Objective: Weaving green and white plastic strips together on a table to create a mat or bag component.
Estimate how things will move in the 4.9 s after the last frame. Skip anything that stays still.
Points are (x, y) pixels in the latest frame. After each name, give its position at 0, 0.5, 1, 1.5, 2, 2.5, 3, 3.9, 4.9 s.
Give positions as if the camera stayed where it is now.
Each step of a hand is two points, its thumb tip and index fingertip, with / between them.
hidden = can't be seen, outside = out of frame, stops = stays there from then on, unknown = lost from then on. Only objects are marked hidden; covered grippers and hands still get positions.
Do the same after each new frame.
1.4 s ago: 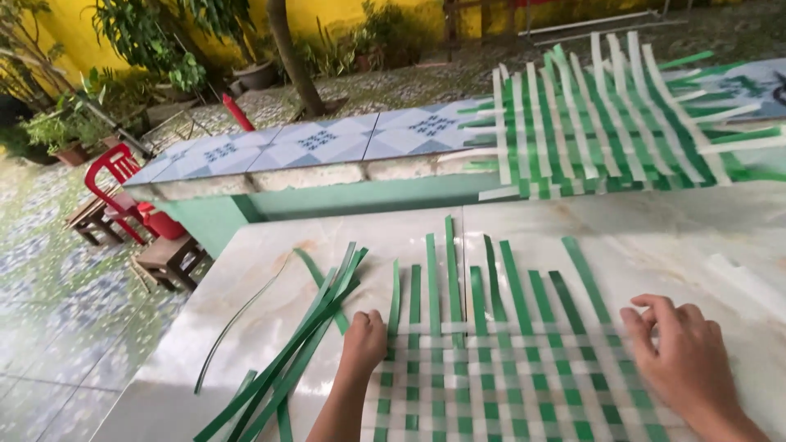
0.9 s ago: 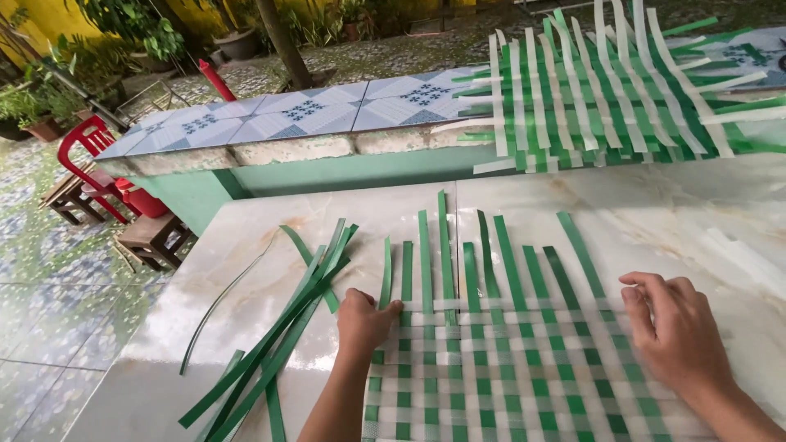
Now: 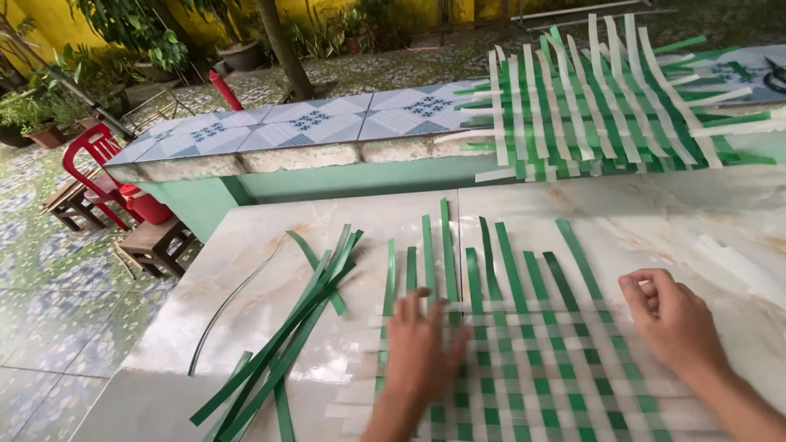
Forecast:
green and white woven mat in progress: (510, 365) (502, 350) (498, 354) (499, 362) (494, 371) (492, 371) (498, 347) (498, 363) (499, 381)
left hand: (467, 326)/(448, 301) (493, 324)/(465, 290) (488, 323)/(464, 297) (489, 324)/(457, 298) (373, 326)/(367, 307) (373, 324)/(363, 308) (392, 320)/(373, 303) (375, 308)/(379, 292) (364, 323)/(386, 345)
right hand: (623, 283)/(629, 288) (525, 333)/(530, 294) (524, 336)/(524, 303) (522, 337)/(525, 296) (533, 330)/(534, 307) (523, 408)/(538, 335) (518, 412)/(535, 338) (504, 388)/(532, 325) (507, 394)/(529, 329)

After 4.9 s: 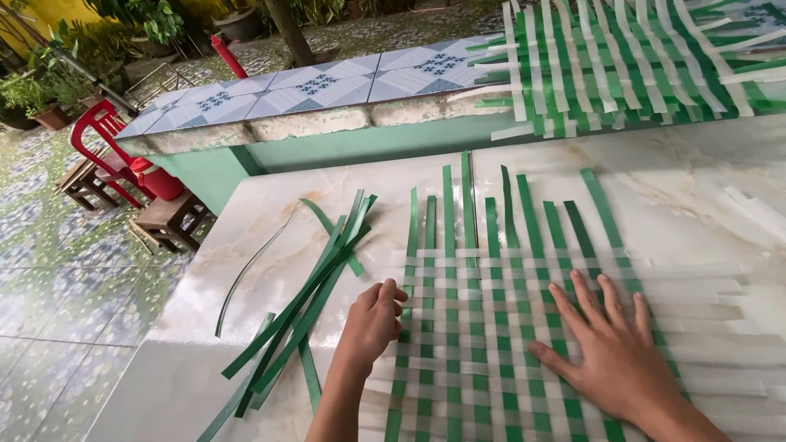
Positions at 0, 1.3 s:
left hand: (386, 281)/(409, 302) (394, 276)/(409, 285)

